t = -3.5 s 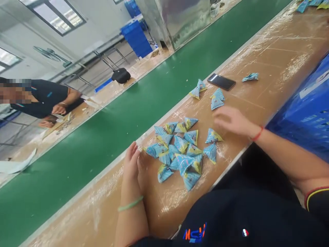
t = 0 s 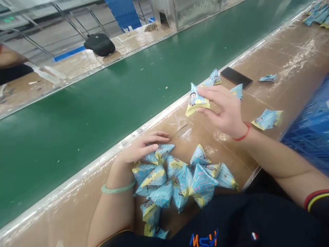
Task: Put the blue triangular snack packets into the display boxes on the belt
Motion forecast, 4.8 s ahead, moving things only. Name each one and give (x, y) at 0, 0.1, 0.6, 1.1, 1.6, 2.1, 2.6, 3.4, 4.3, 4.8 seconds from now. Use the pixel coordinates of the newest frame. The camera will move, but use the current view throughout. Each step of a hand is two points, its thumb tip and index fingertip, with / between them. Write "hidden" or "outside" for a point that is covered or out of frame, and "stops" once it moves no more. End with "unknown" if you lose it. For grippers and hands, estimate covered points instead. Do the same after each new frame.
blue triangular snack packet: (196, 101) (220, 73) (190, 107) (185, 101) stops
blue triangular snack packet: (199, 156) (199, 156) (199, 156) (199, 150) (198, 117) (191, 106) stops
blue triangular snack packet: (202, 181) (202, 181) (202, 181) (202, 181) (202, 181) (202, 181) (215, 158) (211, 123) stops
blue triangular snack packet: (213, 170) (213, 170) (213, 170) (213, 170) (213, 170) (213, 170) (213, 170) (213, 170) (249, 125) (223, 130)
left hand: (161, 147)/(169, 143) (158, 146)/(168, 141) (157, 152)/(166, 137) (164, 160)/(169, 150) (165, 156)/(169, 149) (165, 156)/(169, 148) (163, 150)/(170, 145) (165, 154)/(170, 147) stops
right hand: (203, 106)/(198, 90) (213, 93)/(212, 71) (187, 110)/(184, 101) (204, 157)/(197, 146) (203, 120)/(196, 110) (195, 119)/(187, 105) (217, 176)/(212, 144) (213, 130)/(217, 116) (250, 136)/(250, 124) (233, 187)/(223, 151)

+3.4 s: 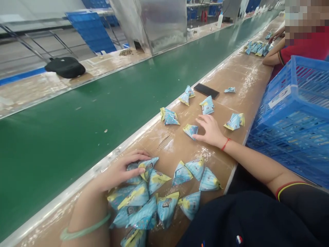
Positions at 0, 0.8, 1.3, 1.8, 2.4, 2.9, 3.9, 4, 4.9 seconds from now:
blue triangular snack packet: (196, 167) (217, 126) (202, 135) stops
blue triangular snack packet: (209, 181) (209, 181) (209, 181) (281, 147) (226, 151) (231, 148) (237, 143) stops
blue triangular snack packet: (181, 174) (181, 174) (181, 174) (181, 174) (181, 174) (214, 164) (228, 148) stops
blue triangular snack packet: (148, 167) (148, 167) (148, 167) (148, 167) (148, 167) (148, 167) (148, 167) (148, 167) (131, 126)
left hand: (147, 168)/(152, 161) (146, 168)/(152, 159) (148, 168)/(153, 160) (148, 168)/(152, 159) (150, 170)/(153, 162) (151, 170)/(154, 161) (147, 179)/(147, 161) (145, 179)/(142, 165) (126, 178)/(135, 156)
right hand: (192, 136)/(195, 123) (217, 135)/(215, 125) (213, 183)/(201, 153) (270, 163)/(297, 151) (225, 161)/(219, 148) (221, 174)/(220, 157) (201, 178)/(195, 176) (165, 178)/(161, 177) (132, 132)/(133, 129)

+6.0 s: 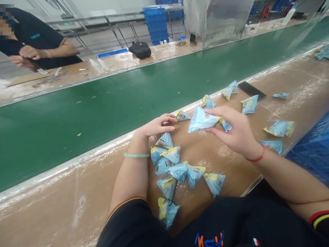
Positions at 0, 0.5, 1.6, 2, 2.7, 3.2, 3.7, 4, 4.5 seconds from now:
blue triangular snack packet: (202, 120) (199, 125) (185, 122) stops
blue triangular snack packet: (214, 183) (214, 183) (214, 183) (215, 184) (227, 153) (208, 143) stops
blue triangular snack packet: (195, 175) (195, 175) (195, 175) (195, 175) (195, 175) (197, 175) (291, 164) (220, 156) (213, 149)
left hand: (174, 130)/(176, 124) (181, 128)/(183, 121) (178, 123)/(180, 118) (181, 128)/(181, 127) (168, 176)/(167, 167) (162, 167)/(159, 163) (161, 166)/(159, 165) (161, 166)/(159, 166) (163, 169)/(161, 170)
right hand: (212, 122)/(211, 108) (204, 129)/(200, 119) (191, 123)/(183, 106) (221, 202)/(217, 181) (230, 161)/(230, 150) (200, 184)/(201, 168) (275, 167)/(282, 165) (227, 160)/(228, 160) (182, 190)/(178, 171)

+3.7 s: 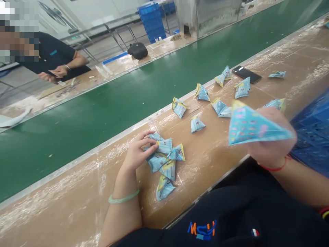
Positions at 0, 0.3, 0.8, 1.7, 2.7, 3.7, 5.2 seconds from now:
blue triangular snack packet: (253, 127) (209, 136) (204, 131) stops
blue triangular snack packet: (177, 153) (177, 153) (175, 153) (221, 154) (221, 148) stops
blue triangular snack packet: (169, 169) (169, 169) (169, 169) (169, 169) (245, 157) (224, 158) (224, 158)
blue triangular snack packet: (164, 146) (164, 146) (164, 146) (164, 146) (164, 146) (166, 147) (151, 123)
blue triangular snack packet: (156, 138) (156, 138) (156, 138) (156, 138) (156, 138) (156, 138) (153, 148)
left hand: (156, 144)/(155, 145) (156, 144)/(156, 146) (158, 146)/(157, 148) (159, 146)/(158, 147) (159, 147)/(157, 148) (153, 148)/(154, 146) (143, 158)/(137, 152)
right hand: (237, 129)/(237, 124) (213, 137)/(214, 137) (175, 163)/(170, 148) (222, 157)/(219, 151) (255, 172)/(261, 166) (164, 152)/(165, 142) (148, 152)/(148, 148)

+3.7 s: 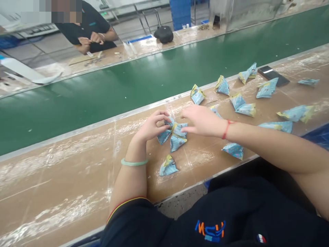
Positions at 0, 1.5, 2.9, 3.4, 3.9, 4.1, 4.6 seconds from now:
blue triangular snack packet: (180, 129) (169, 105) stops
blue triangular snack packet: (170, 121) (168, 128) hidden (175, 109) stops
blue triangular snack packet: (177, 142) (177, 142) (173, 108) (181, 131) (185, 138) stops
blue triangular snack packet: (164, 137) (164, 137) (164, 137) (164, 137) (124, 115) (160, 105) (183, 147)
left hand: (170, 125)/(170, 124) (160, 132)/(154, 127) unknown
right hand: (181, 130)/(183, 122) (164, 129)/(164, 125) (170, 124)/(162, 107) (176, 140)/(170, 125) (127, 125)/(132, 120) (146, 128)/(159, 124) (183, 152)/(186, 144)

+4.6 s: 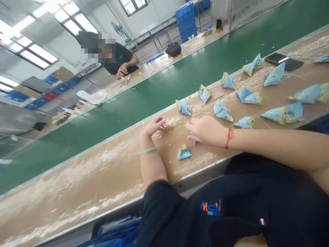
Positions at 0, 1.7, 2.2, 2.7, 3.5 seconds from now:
blue triangular snack packet: (194, 137) hidden (194, 123) stops
blue triangular snack packet: (184, 152) hidden hidden (211, 156) (205, 154)

